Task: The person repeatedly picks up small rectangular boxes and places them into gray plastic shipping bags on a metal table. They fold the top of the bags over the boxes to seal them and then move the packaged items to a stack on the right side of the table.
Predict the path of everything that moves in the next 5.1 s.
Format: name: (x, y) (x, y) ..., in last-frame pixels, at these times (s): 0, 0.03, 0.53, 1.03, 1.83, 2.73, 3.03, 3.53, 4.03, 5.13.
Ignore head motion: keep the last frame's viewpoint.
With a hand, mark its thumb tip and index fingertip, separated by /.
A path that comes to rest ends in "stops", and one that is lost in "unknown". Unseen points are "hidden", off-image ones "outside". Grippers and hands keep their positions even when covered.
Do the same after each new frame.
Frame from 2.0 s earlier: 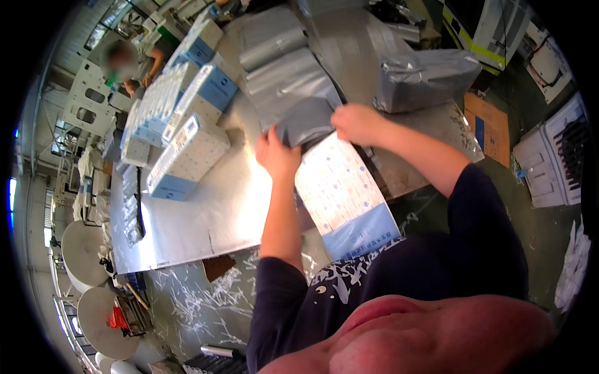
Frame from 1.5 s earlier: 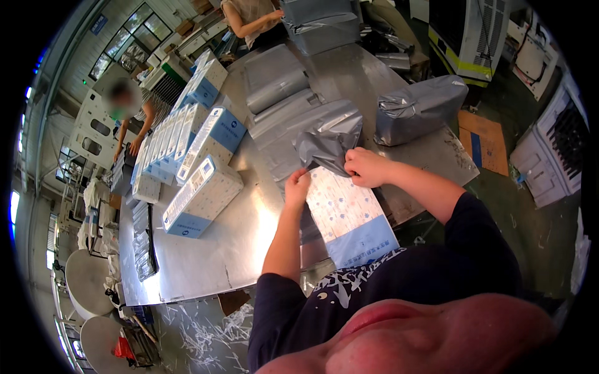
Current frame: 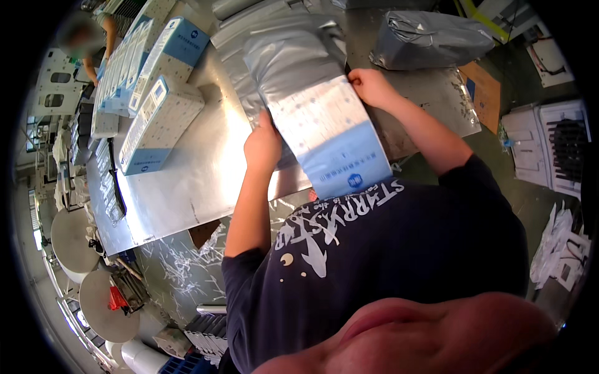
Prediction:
white and blue tissue pack: (161, 125) (161, 125) (161, 125) (161, 125) (161, 125) (161, 125) (161, 125) (159, 116) (298, 160) (344, 148)
gray plastic shipping bag: (292, 58) (292, 66) (308, 133) (288, 116) (285, 103) (435, 69) (406, 22) (402, 25) stops
gray plastic shipping bag: hidden hidden hidden hidden hidden (270, 87) (270, 87) (267, 98) (286, 78) (314, 81)
left hand: (275, 132)/(270, 127) (276, 138)/(272, 134) (302, 204)/(306, 195) (295, 172)/(292, 175) (264, 157)/(281, 143) (424, 102)/(439, 65) (166, 102)/(159, 65) (122, 130)/(115, 110) (241, 126)/(232, 114) (300, 122)/(282, 109)
right hand: (344, 89)/(345, 87) (347, 94)/(348, 92) (381, 180)/(380, 179) (348, 176)/(338, 169) (352, 115)/(341, 112) (435, 116)/(438, 111) (396, 47)/(398, 43) (273, 56)/(268, 35) (336, 114)/(332, 107) (346, 89)/(345, 79)

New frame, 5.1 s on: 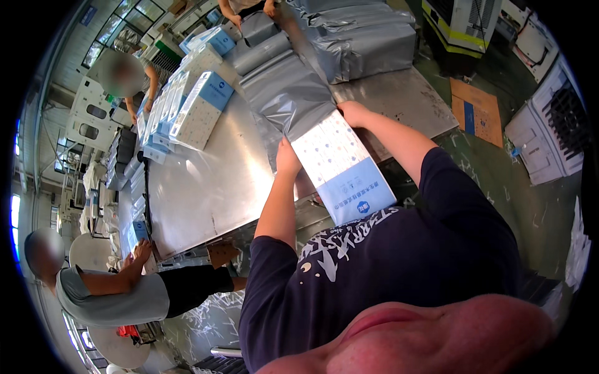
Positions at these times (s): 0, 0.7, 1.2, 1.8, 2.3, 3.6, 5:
white and blue tissue pack: (341, 166) (330, 173) hidden hidden hidden hidden hidden
white and blue tissue pack: (201, 110) (201, 110) (201, 110) (201, 110) (201, 110) (201, 110) (299, 157)
gray plastic shipping bag: (295, 98) (304, 121) (304, 103) (299, 104) (306, 122) (394, 59) (389, 64)
left hand: (302, 146)/(289, 137) (302, 179)/(300, 176) (311, 181)/(309, 186) (321, 176)/(317, 186) (292, 198)/(293, 193) (375, 75)/(375, 54) (247, 120)/(241, 120)
right hand: (336, 117)/(336, 110) (358, 149)/(352, 141) (367, 168)/(363, 166) (327, 166)/(320, 156) (421, 184)/(420, 179) (397, 106)/(395, 102) (305, 147)/(302, 118)

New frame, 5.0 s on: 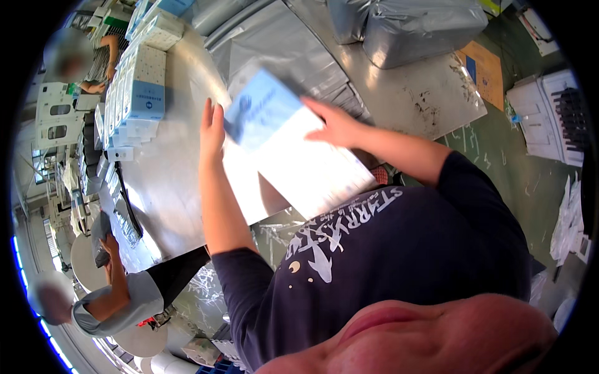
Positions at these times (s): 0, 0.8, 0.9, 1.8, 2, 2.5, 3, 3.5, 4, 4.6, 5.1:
white and blue tissue pack: (298, 145) (320, 136) (321, 140) hidden hidden hidden hidden hidden hidden hidden hidden
gray plastic shipping bag: (285, 61) (246, 53) (252, 59) (301, 110) (302, 115) (300, 123) (301, 109) (310, 97) (309, 97) (464, 70) (450, 60)
left hand: (221, 105)/(213, 101) (252, 83)/(242, 65) (256, 92)/(244, 84) (295, 166)/(287, 162) (305, 174)/(303, 182) (278, 192)/(269, 171) (287, 158)/(296, 162) (359, 155)/(356, 121) (314, 143)/(290, 123) (441, 97)/(458, 74) (244, 62)/(222, 37)
right hand: (308, 139)/(299, 97) (305, 48)/(305, 45) (319, 78)/(317, 73) (367, 159)/(370, 151) (355, 172)/(355, 165) (454, 187)/(435, 171) (362, 112)/(373, 121) (433, 98)/(438, 89) (348, 115)/(353, 79) (457, 150)/(449, 128) (456, 133)/(444, 127)

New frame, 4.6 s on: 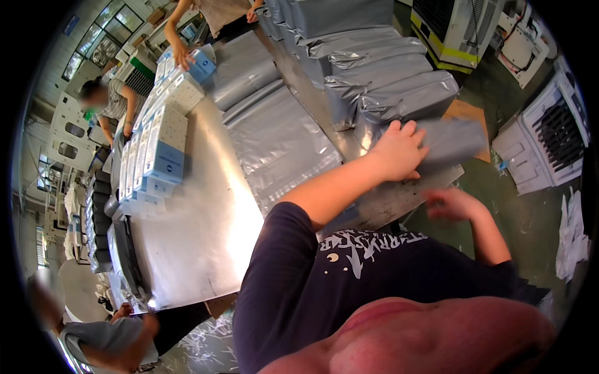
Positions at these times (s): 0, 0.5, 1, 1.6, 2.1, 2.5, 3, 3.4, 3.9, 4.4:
white and blue tissue pack: (167, 145) (167, 145) (162, 142) (221, 229) (284, 213) (306, 216) (323, 212) (322, 207) hidden hidden
gray plastic shipping bag: (440, 145) (429, 138) stops
gray plastic shipping bag: (281, 150) (281, 150) (281, 150) (281, 150) (281, 150) (285, 139) (277, 120) (279, 138) (307, 185) (290, 150)
left hand: (416, 173)/(431, 151) (263, 139)/(248, 114) (177, 178)/(169, 165) (197, 229)/(186, 220) (226, 165)/(224, 153) (249, 175)/(255, 174) (277, 161)/(267, 144) (281, 180)/(270, 166) (300, 247)/(300, 238) (304, 229)/(303, 236)
right hand: (435, 215)/(430, 197) (430, 202)/(422, 197) (293, 191)/(291, 173) (250, 210)/(252, 194) (288, 210)/(286, 178) (323, 178)/(317, 171) (314, 141)/(314, 142) (338, 151)/(333, 144) (372, 229)/(370, 227) (338, 218)/(335, 211)

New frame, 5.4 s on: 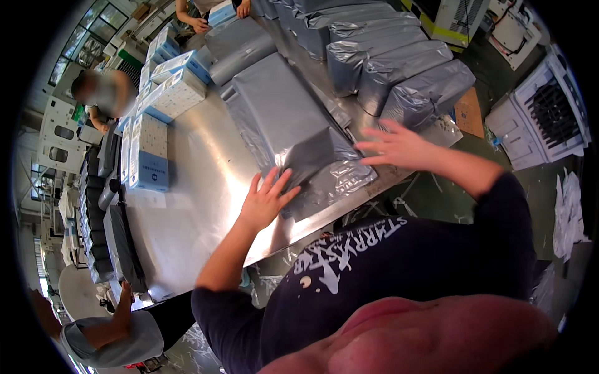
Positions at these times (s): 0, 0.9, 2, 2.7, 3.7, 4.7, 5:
white and blue tissue pack: (150, 152) (150, 152) (156, 151) (294, 167) (326, 183) hidden hidden
gray plastic shipping bag: (292, 131) (294, 90) outside stops
gray plastic shipping bag: hidden hidden (259, 107) (259, 107) (287, 103) (303, 136) (307, 157)
left hand: (282, 201)/(293, 190) (307, 154)/(271, 116) (157, 173)/(139, 165) (246, 148)/(231, 134) (272, 152)/(274, 146) (307, 205)/(300, 207) (303, 217)/(298, 226)
right hand: (389, 171)/(389, 165) (347, 106)/(345, 87) (317, 150)/(309, 130) (311, 164)/(311, 145) (336, 135)/(328, 132) (350, 185)/(347, 179) (332, 208)/(328, 201)

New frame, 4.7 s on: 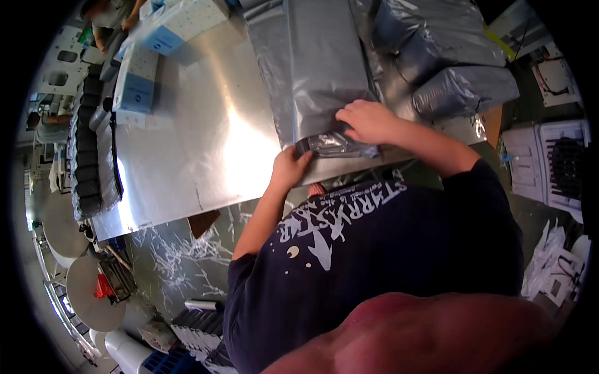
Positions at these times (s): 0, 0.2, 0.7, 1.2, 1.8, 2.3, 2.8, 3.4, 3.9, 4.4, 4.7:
white and blue tissue pack: (137, 79) (137, 79) (137, 79) (137, 79) (137, 79) (137, 79) (137, 79) (137, 79) (136, 75) (205, 147) (230, 133)
gray plastic shipping bag: (328, 79) (330, 102) (328, 92) (328, 77) (323, 91) (259, 47) outside outside outside outside hidden
left hand: (310, 154)/(301, 154) (303, 166)/(296, 175) (275, 181)/(277, 175) (284, 133)/(294, 138) (298, 128)/(292, 111) (248, 106)/(236, 80) outside (177, 55)/(161, 37) (132, 93)/(126, 85) (167, 154)/(167, 149) (187, 151)/(173, 127)
right hand: (362, 145)/(361, 137) (340, 165)/(338, 156) (406, 210)/(401, 206) (378, 127)/(374, 128) (347, 88)/(355, 64) outside (390, 30)/(389, 6) (402, 44)/(395, 27) (298, 99)/(290, 76) (233, 138)/(238, 113) (272, 160)/(261, 104)

